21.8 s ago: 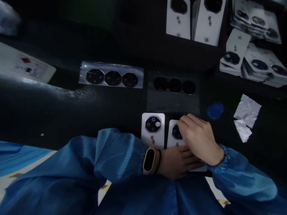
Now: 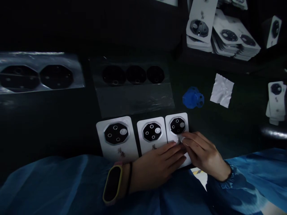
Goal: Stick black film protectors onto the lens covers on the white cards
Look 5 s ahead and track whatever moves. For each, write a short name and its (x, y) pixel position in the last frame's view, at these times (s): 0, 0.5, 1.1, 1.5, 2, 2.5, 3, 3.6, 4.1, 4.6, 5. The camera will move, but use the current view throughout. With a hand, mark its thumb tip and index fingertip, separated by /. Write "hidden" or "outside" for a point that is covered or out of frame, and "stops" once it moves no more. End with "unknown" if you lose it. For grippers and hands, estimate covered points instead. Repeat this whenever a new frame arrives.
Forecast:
crumpled white wiping cloth: (181, 139) (181, 139) (181, 139) (181, 139) (184, 139) (194, 138) (180, 134) (176, 135) (176, 134) (175, 137) (175, 138)
left hand: (179, 170)/(184, 156) (179, 170)/(184, 157) (178, 171)/(184, 156) (177, 172)/(183, 157) (178, 170)/(184, 156) (176, 173)/(183, 157) (174, 176)/(183, 158) stops
right hand: (186, 143)/(180, 142) (186, 143)/(180, 142) (186, 144)/(179, 142) (186, 144)/(179, 143) (188, 143)/(182, 145) (187, 134)/(187, 136) (177, 130)/(173, 133) (176, 132)/(170, 130) (176, 131)/(169, 130) (177, 134)/(168, 132) (176, 133)/(169, 131)

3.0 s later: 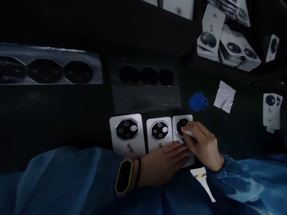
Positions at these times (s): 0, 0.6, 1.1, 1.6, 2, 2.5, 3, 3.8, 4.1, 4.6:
crumpled white wiping cloth: (188, 133) (184, 134) (184, 133) (183, 136) (184, 137) (188, 141) (159, 140) (157, 143) stops
left hand: (179, 174)/(187, 157) (179, 173)/(187, 156) (179, 172)/(187, 157) (178, 173)/(186, 156) (178, 174)/(187, 157) (179, 174)/(186, 157) (178, 170)/(183, 163) (177, 175)/(177, 163) stops
right hand: (185, 129)/(181, 131) (184, 131)/(178, 129) (184, 130)/(178, 129) (185, 133)/(176, 130) (185, 132)/(177, 130) (183, 136)/(177, 136) (162, 140)/(156, 138) (162, 146)/(152, 142) stops

